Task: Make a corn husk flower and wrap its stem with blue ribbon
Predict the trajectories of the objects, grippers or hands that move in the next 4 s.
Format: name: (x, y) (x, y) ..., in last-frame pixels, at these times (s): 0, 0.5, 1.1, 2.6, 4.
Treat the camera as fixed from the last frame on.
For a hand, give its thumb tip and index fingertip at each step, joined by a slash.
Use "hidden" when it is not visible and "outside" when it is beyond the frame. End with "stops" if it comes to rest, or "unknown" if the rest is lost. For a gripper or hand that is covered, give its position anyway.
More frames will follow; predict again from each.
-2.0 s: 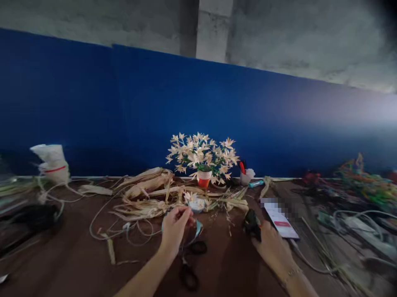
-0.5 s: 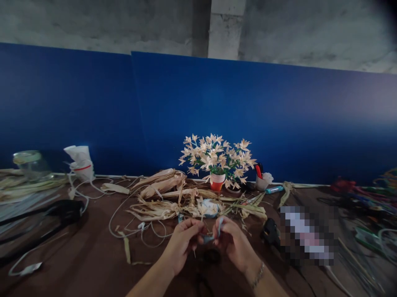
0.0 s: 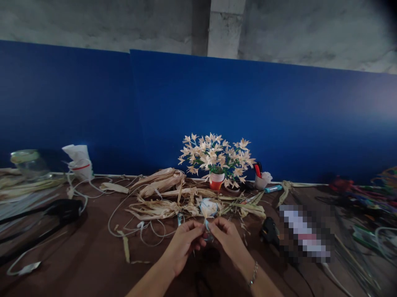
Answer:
corn husk flower: (205, 214) (208, 215) (209, 215) (208, 217) (212, 220)
left hand: (206, 226)/(204, 231) (207, 228)/(204, 233) (208, 228)/(204, 233) (208, 227)/(207, 234) (213, 231)/(211, 238)

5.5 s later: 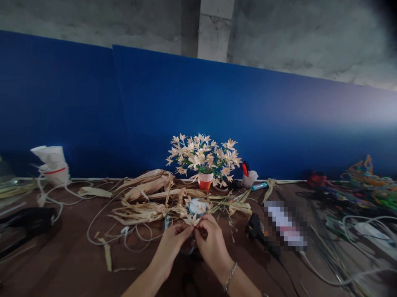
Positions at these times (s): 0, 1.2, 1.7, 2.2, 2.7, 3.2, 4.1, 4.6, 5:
corn husk flower: (193, 221) (190, 220) (190, 218) (185, 219) (187, 222) (188, 220) (186, 219) stops
light blue ribbon strip: (192, 246) (192, 238) (192, 235) (192, 238) (191, 238) (194, 230) (191, 236) stops

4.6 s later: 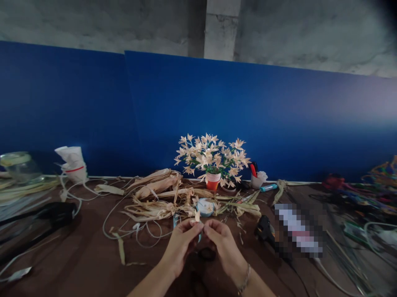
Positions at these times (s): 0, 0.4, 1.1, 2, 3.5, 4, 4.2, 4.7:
light blue ribbon strip: (200, 237) (200, 236) (200, 235) (203, 236) (201, 228) (201, 235) (201, 235) (195, 238)

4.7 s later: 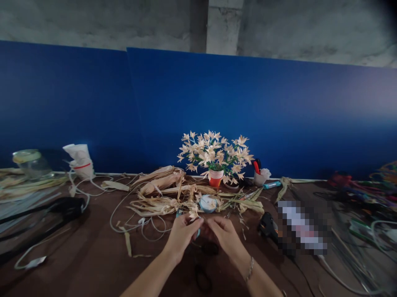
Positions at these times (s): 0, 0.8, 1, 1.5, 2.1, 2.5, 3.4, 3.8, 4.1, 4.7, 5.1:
corn husk flower: (194, 214) (202, 212) (200, 212) (197, 211) (200, 212) (197, 212) (197, 210) (200, 213) (198, 214) (197, 212) (203, 219)
light blue ribbon strip: (198, 233) (206, 220) (205, 220) (203, 222) (205, 219) (204, 219) (201, 229) (205, 221) (205, 221) (204, 219) (202, 225)
left hand: (204, 218)/(199, 228) (207, 220)/(202, 226) (206, 219)/(204, 227) (204, 218)/(203, 226) (206, 219)/(205, 226) (207, 221)/(205, 227) (204, 219)/(203, 227) (207, 222)/(206, 229) (207, 220)/(203, 227) (207, 220)/(207, 224) (203, 222)/(201, 228)
right hand: (207, 221)/(206, 230) (209, 225)/(212, 229) (208, 223)/(210, 227) (208, 220)/(207, 227) (208, 221)/(211, 229) (211, 222)/(209, 227) (209, 219)/(208, 229) (210, 226)/(210, 230) (209, 224)/(212, 229) (211, 224)/(209, 230) (214, 224)/(207, 219)

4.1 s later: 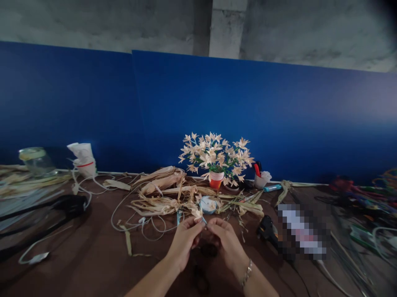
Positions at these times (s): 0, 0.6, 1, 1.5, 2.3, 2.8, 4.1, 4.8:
corn husk flower: (197, 214) (197, 213) (203, 220) (205, 232) (210, 239) (212, 246) (207, 242) (207, 247)
light blue ribbon strip: (204, 222) (204, 220) (202, 226) (198, 236) (208, 228) (208, 232) (205, 231) (192, 243)
left hand: (206, 222)/(202, 228) (207, 221)/(207, 225) (202, 224)/(200, 229) (201, 229)/(201, 231) (208, 225)/(208, 229) (209, 229)/(209, 232) (204, 229)/(205, 232) (206, 230)/(204, 234)
right hand: (208, 225)/(211, 230) (210, 226)/(208, 231) (213, 225)/(206, 220) (213, 233)/(205, 233) (211, 231)/(209, 235) (211, 238)/(208, 243) (208, 234)/(208, 236) (203, 236)/(207, 239)

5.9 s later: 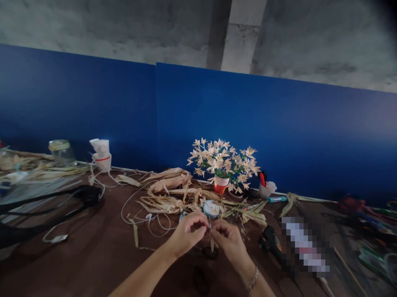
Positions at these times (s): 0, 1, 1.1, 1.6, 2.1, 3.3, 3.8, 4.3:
black hot glue gun: (269, 240) (269, 240) (269, 240) (269, 240) (269, 240) (269, 237) (231, 236) (227, 239)
corn husk flower: (212, 243) (205, 253) (205, 254) (205, 248) hidden hidden hidden hidden
light blue ribbon strip: (210, 227) (202, 235) (198, 234) (210, 232) (208, 227) (209, 230) (209, 226) (209, 227)
left hand: (207, 228)/(209, 232) (205, 237)/(205, 238) (204, 238)/(205, 239) (206, 236)/(209, 235) (206, 225)/(210, 228) (210, 225)/(210, 232) stops
right hand: (210, 230)/(211, 238) (208, 232)/(203, 229) (207, 232)/(204, 231) (214, 224)/(213, 230) (212, 224)/(211, 223) (277, 250)/(276, 242) (227, 239)/(229, 239) (228, 243)/(229, 245)

